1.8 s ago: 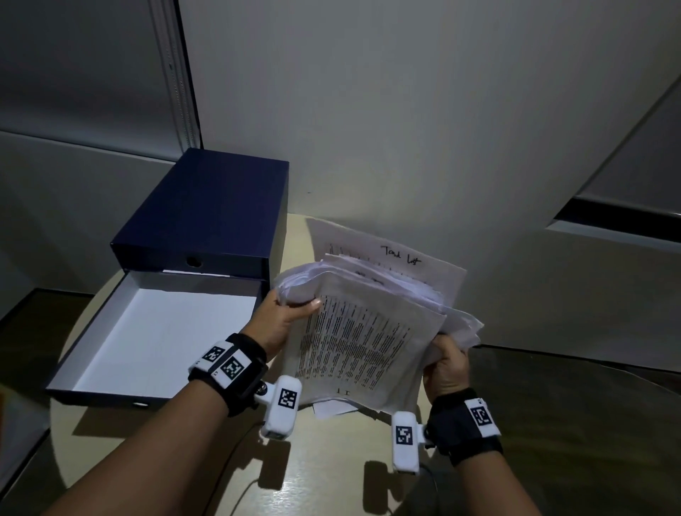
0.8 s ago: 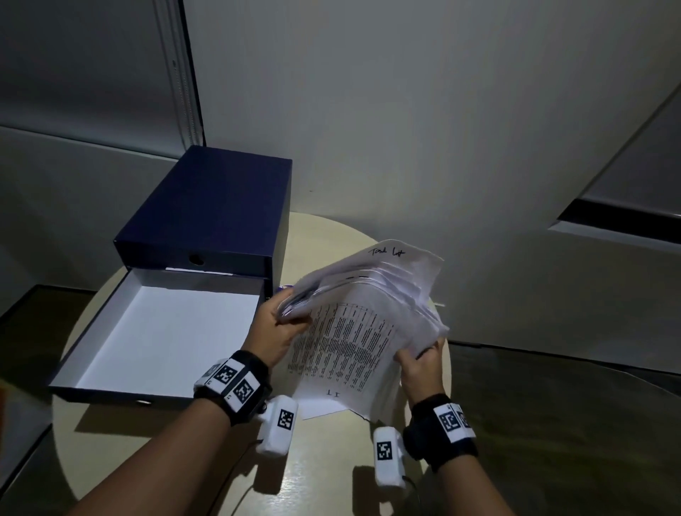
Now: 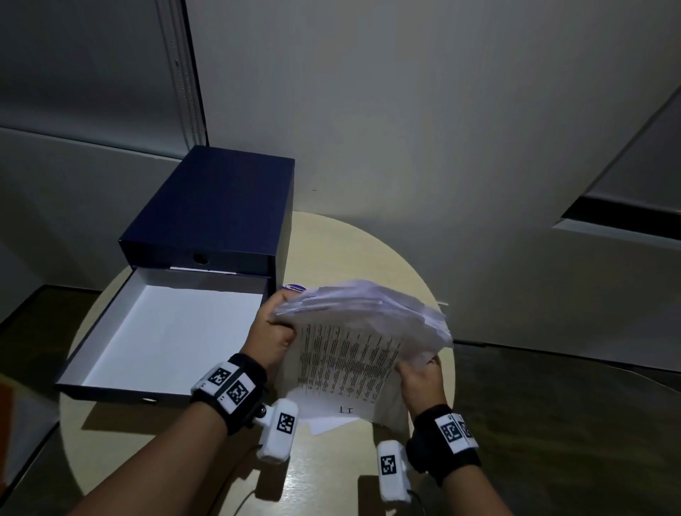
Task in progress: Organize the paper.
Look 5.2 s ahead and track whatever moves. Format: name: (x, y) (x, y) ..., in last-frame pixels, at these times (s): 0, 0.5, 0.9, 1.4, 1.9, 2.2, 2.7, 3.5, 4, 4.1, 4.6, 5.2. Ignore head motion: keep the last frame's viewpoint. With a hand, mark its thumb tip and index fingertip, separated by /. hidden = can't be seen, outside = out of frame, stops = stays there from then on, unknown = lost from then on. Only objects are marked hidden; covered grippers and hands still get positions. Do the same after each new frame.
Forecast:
stack of printed papers: (355, 351) (362, 334) (373, 311) (365, 324) (362, 331) (364, 339) (374, 325) (365, 330) (388, 351) (399, 354) (380, 383) (379, 399)
left hand: (295, 338)/(310, 306) (300, 341)/(309, 299) (304, 318)/(320, 279) (292, 297)/(302, 290) (294, 278)/(294, 289) (297, 259)/(296, 273) (324, 302)/(311, 268) (335, 296)/(309, 256) (327, 329)/(327, 309) (325, 334)/(324, 314) (314, 394)/(309, 368) (303, 390)/(311, 374)
right hand: (392, 362)/(397, 348) (393, 359)/(411, 333) (405, 337)/(417, 319) (392, 336)/(404, 329) (398, 345)/(413, 334) (398, 347)/(410, 336) (415, 332)/(425, 313) (413, 316)/(413, 301) (457, 331)/(510, 293) (472, 353)/(516, 328) (442, 407)/(449, 379) (445, 403)/(452, 374)

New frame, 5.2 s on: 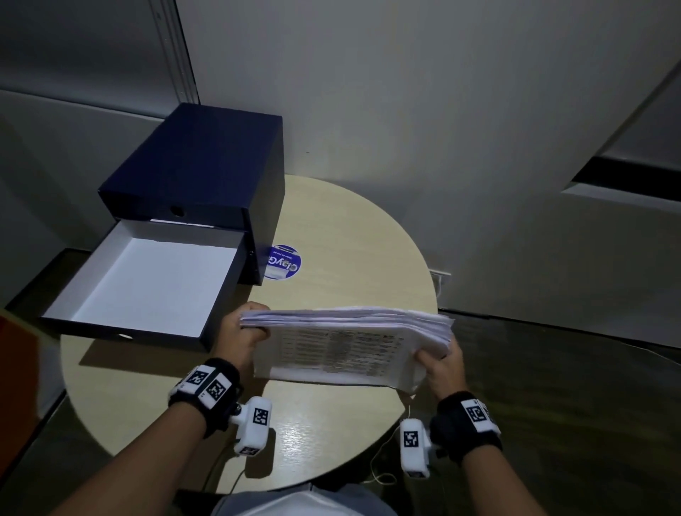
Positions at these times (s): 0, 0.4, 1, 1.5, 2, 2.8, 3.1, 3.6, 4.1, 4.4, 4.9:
stack of printed papers: (343, 346) (344, 339) (348, 338) (344, 338) (342, 340) (341, 331) (345, 328) (344, 335) (343, 327) stops
left hand: (270, 335)/(275, 320) (273, 291)/(275, 300) (268, 292)/(271, 300) (274, 294)/(275, 308) (281, 308)/(274, 301) (275, 319)/(275, 299) (276, 311)/(275, 295) (267, 324)/(271, 314) (280, 308)/(274, 296) (275, 287)/(277, 293) (269, 289)/(277, 292)
right hand: (410, 354)/(419, 327) (420, 324)/(427, 314) (427, 314)/(423, 319) (430, 309)/(430, 324) (420, 322)/(432, 315) (413, 359)/(423, 334) (416, 345)/(420, 328) (420, 357)/(419, 333) (411, 334)/(426, 320) (422, 319)/(426, 322) (424, 318)/(429, 318)

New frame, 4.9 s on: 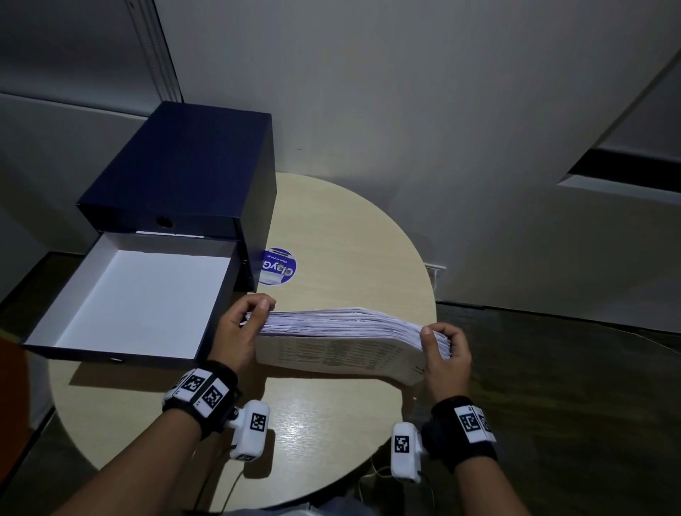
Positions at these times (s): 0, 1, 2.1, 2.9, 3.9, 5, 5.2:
stack of printed papers: (344, 343) (354, 324) (333, 309) (332, 311) (337, 315) (330, 317) (330, 317)
left hand: (265, 304)/(273, 307) (305, 306)/(274, 258) (301, 276)/(285, 252) (288, 286)/(287, 260) (299, 300)/(281, 269) (280, 297)/(277, 273) (284, 295)/(284, 268)
right hand: (426, 329)/(431, 329) (424, 300)/(409, 280) (376, 301)/(402, 277) (384, 300)/(393, 280) (381, 310)/(409, 284) (382, 309)/(398, 286) (383, 303)/(414, 275)

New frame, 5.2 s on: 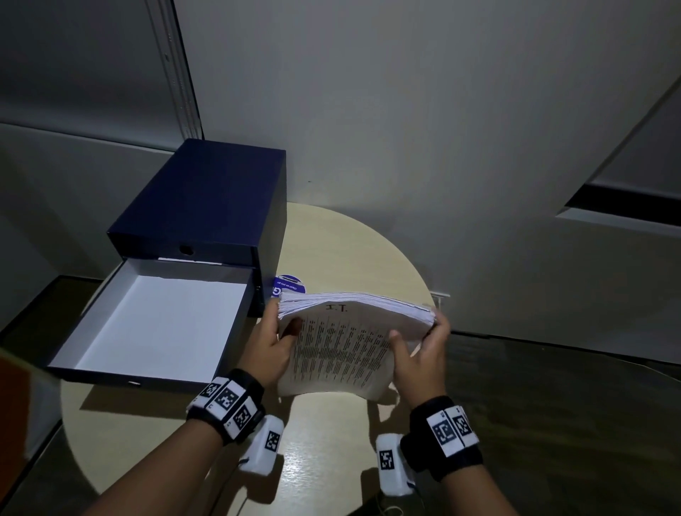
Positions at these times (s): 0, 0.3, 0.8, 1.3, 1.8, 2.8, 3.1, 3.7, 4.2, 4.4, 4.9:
stack of printed papers: (344, 344) (357, 337) (346, 344) (378, 343) (350, 350) (363, 338) (354, 321) (341, 327) (340, 326) (332, 332) (336, 336)
left hand: (299, 321)/(300, 296) (295, 330)/(297, 293) (309, 322)/(317, 297) (285, 328)/(283, 311) (290, 333)/(282, 321) (308, 311)/(321, 300) (306, 294)/(307, 277) (305, 291)/(296, 274) (297, 291)/(288, 276) (293, 305)/(285, 284) (293, 319)/(279, 293)
right hand: (395, 331)/(424, 304) (288, 347)/(299, 274) (337, 323)/(334, 293) (455, 325)/(456, 309) (420, 366)/(426, 349) (344, 319)/(344, 286) (398, 290)/(390, 284) (387, 315)/(401, 293) (389, 313)/(402, 298) (384, 325)/(393, 306) (383, 331)/(387, 316)

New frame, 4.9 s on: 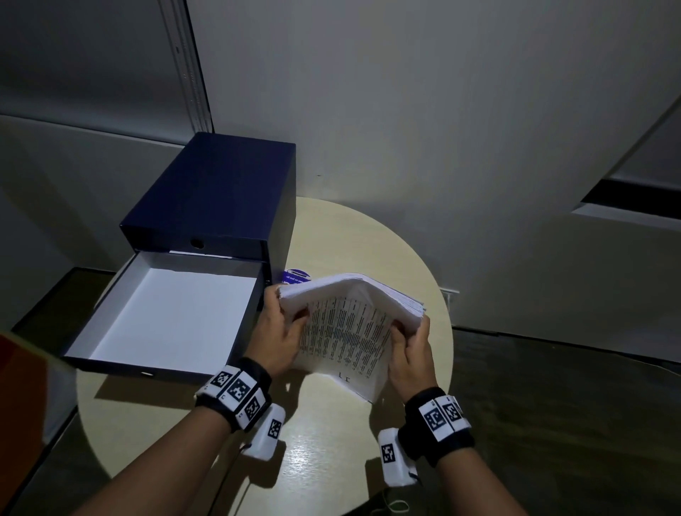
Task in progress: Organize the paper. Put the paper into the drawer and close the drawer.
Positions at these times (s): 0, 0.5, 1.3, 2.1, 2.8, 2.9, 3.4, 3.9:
stack of printed papers: (347, 331) (345, 311) (346, 315) (344, 317) (340, 327) (339, 328) (370, 265) hidden
left hand: (304, 313)/(290, 287) (296, 307)/(285, 280) (294, 262)/(300, 263) (297, 305)/(303, 276) (297, 316)/(290, 289) (297, 317)/(289, 289) (297, 326)/(297, 309) unknown
right hand: (394, 327)/(399, 312) (396, 325)/(408, 297) (410, 284)/(405, 286) (390, 315)/(398, 301) (384, 331)/(403, 308) (385, 330)/(400, 312) (436, 241)/(442, 233) unknown

